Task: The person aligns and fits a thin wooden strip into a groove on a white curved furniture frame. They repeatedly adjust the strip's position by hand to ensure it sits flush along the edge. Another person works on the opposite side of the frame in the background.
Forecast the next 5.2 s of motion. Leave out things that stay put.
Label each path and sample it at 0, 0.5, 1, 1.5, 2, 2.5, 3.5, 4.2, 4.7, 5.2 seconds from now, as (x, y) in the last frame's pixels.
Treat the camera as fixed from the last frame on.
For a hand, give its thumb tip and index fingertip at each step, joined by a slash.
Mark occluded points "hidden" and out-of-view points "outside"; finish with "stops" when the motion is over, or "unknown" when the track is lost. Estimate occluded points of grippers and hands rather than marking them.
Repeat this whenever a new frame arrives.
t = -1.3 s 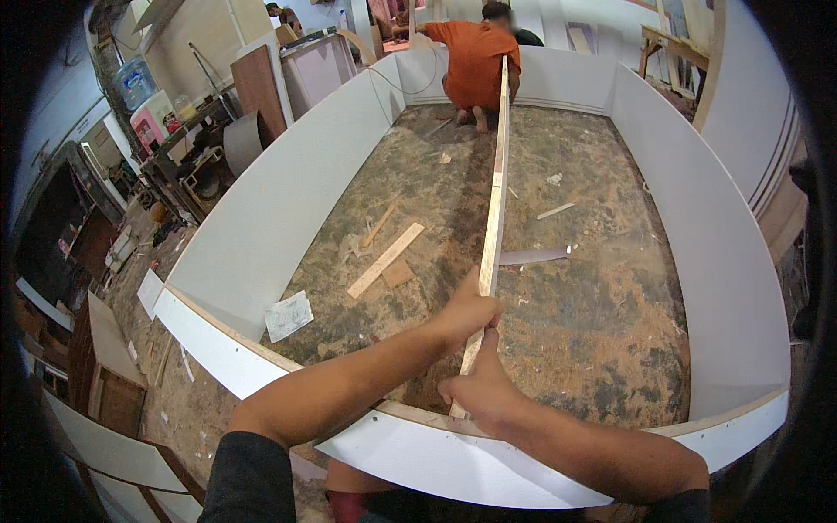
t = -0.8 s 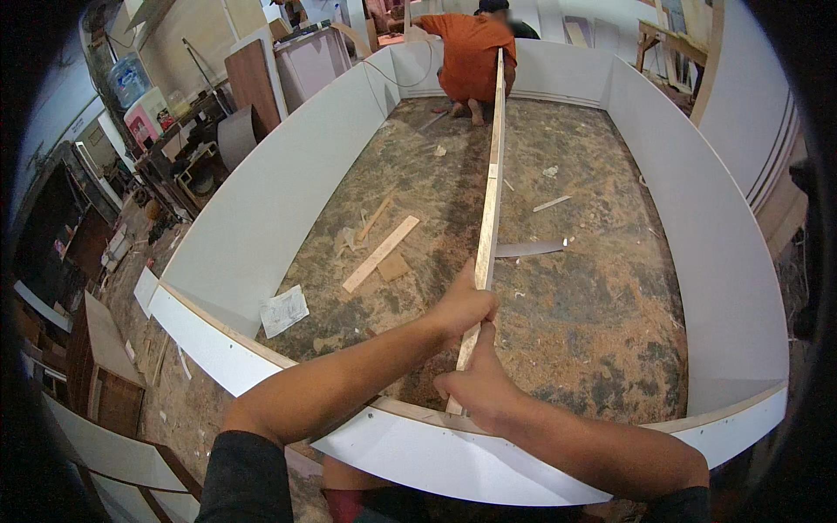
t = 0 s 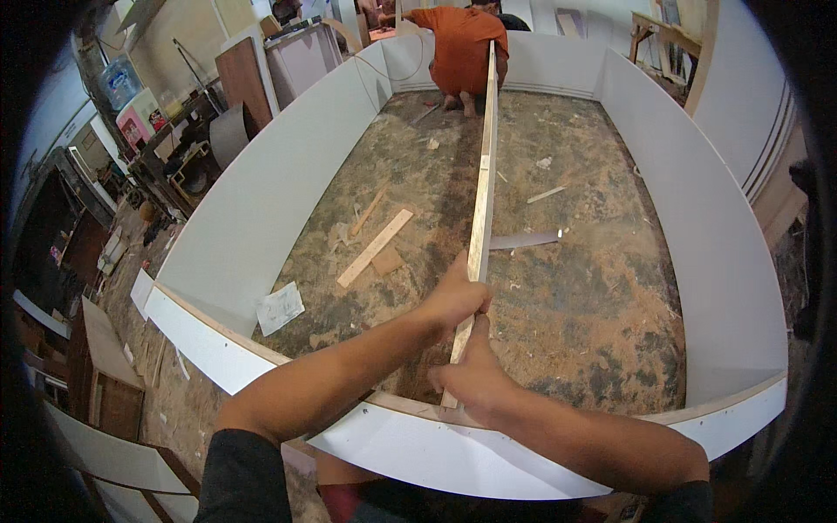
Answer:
right hand: (433, 376)/(476, 310) (433, 376)/(476, 311) (432, 374)/(476, 311) (429, 375)/(477, 314) (429, 376)/(474, 315) (427, 375)/(475, 313) (424, 376)/(477, 319) (416, 373)/(467, 315) stops

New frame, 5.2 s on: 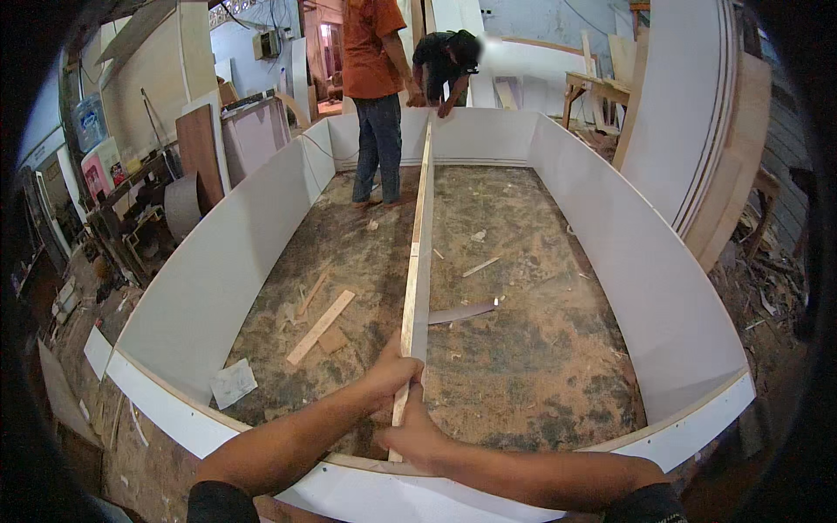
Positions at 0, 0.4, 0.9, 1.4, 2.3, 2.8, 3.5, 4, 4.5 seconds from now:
left hand: (418, 373)/(419, 331) (418, 374)/(420, 331) (418, 374)/(418, 332) (420, 374)/(420, 333) (416, 371)/(417, 334) (424, 354)/(420, 332) stops
right hand: (369, 434)/(411, 385) (377, 437)/(421, 380) (378, 438)/(416, 382) (380, 439)/(419, 383) (384, 405)/(404, 377) (373, 389)/(414, 364) (368, 420)/(410, 358) (379, 418)/(418, 363) (371, 420)/(415, 361)

